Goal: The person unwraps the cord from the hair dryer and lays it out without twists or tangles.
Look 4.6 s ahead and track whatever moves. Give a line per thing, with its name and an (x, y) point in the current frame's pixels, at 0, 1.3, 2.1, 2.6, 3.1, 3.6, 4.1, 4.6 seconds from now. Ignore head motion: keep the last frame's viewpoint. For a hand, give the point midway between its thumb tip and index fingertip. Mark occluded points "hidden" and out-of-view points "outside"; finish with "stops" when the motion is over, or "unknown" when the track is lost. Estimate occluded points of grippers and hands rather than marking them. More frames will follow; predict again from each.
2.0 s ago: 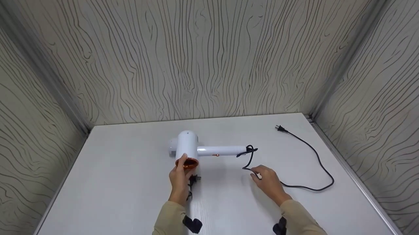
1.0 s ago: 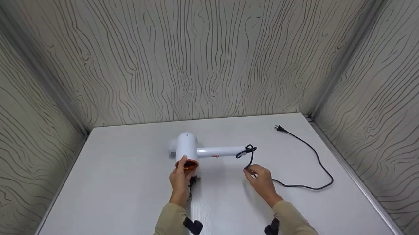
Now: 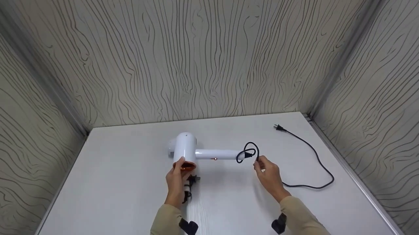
white hair dryer with black cord: (203, 153) (202, 147) (202, 144) (201, 140) (199, 140) (200, 141) (202, 142) (206, 143)
left hand: (188, 165) (186, 159) (186, 157) (184, 153) (183, 152) (184, 152) (187, 153) (192, 155)
right hand: (259, 169) (244, 179) (228, 190) (227, 194) (230, 192) (243, 184) (245, 173) (246, 174)

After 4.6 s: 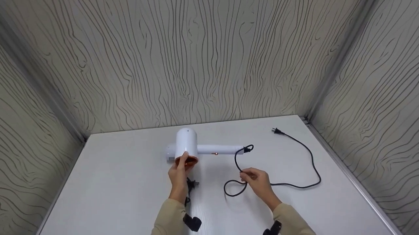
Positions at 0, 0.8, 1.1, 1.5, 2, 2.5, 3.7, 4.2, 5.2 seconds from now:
white hair dryer with black cord: (204, 149) (202, 149) (208, 151) (217, 154) (221, 159) (223, 163) stops
left hand: (190, 161) (191, 160) (197, 162) (205, 164) (209, 168) (211, 170) (210, 173) (209, 174) (204, 177)
right hand: (244, 179) (267, 180) (273, 186) (273, 190) (273, 191) (274, 186) (263, 171) (252, 166) (254, 170)

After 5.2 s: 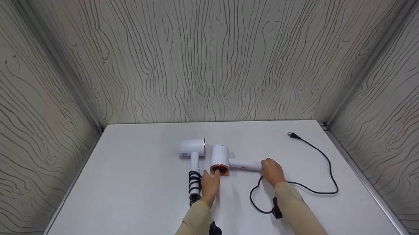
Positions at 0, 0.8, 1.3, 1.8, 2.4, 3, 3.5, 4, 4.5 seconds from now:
white hair dryer with black cord: (236, 163) (250, 147) (262, 144) stops
left hand: (216, 176) (227, 187) (236, 192) (251, 204) (254, 206) (254, 209) (254, 206) (254, 196) (244, 189)
right hand: (267, 173) (274, 173) (276, 173) (277, 173) (280, 174) (293, 183) (292, 193) (291, 199) (294, 202)

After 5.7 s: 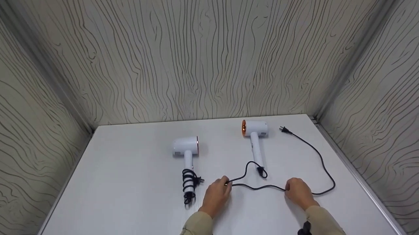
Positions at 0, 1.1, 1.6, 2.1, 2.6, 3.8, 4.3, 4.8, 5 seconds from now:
left hand: (235, 189) (228, 186) (229, 194) (231, 196) (235, 190) (224, 192) (209, 191) (194, 189) (192, 186)
right hand: (292, 197) (285, 196) (286, 196) (275, 194) (271, 194) (260, 189) (247, 188) (234, 192) (231, 194)

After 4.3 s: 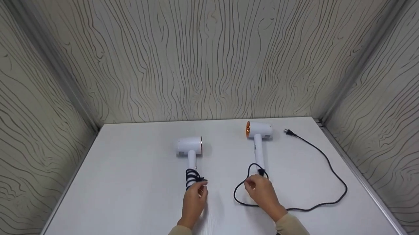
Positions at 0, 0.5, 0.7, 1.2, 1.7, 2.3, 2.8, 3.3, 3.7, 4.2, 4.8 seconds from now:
white hair dryer with black cord: (192, 157) (192, 157) (192, 157) (192, 157) (192, 157) (192, 157) (194, 153) (198, 151) (200, 151) (204, 151) (211, 154)
left hand: (211, 192) (197, 189) (195, 186) (198, 181) (201, 183) (197, 181) (198, 179) (200, 177) (201, 178) (203, 178) (208, 181)
right hand: (250, 189) (237, 193) (234, 195) (226, 199) (225, 200) (225, 200) (226, 196) (227, 188) (229, 181) (232, 169) (235, 159)

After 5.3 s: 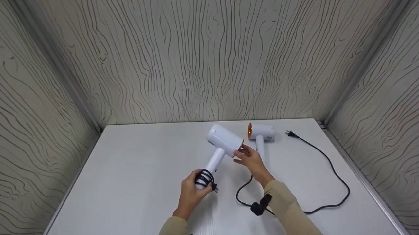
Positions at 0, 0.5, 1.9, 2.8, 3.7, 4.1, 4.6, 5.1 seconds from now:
white hair dryer with black cord: (217, 156) (219, 158) (223, 157) (223, 156) (227, 149) (229, 147) (234, 143) (237, 141)
left hand: (212, 183) (213, 184) (209, 174) (207, 171) (210, 177) (210, 184) (207, 196) (199, 198)
right hand: (242, 154) (241, 153) (246, 153) (247, 154) (253, 151) (258, 150) (264, 147) (266, 147)

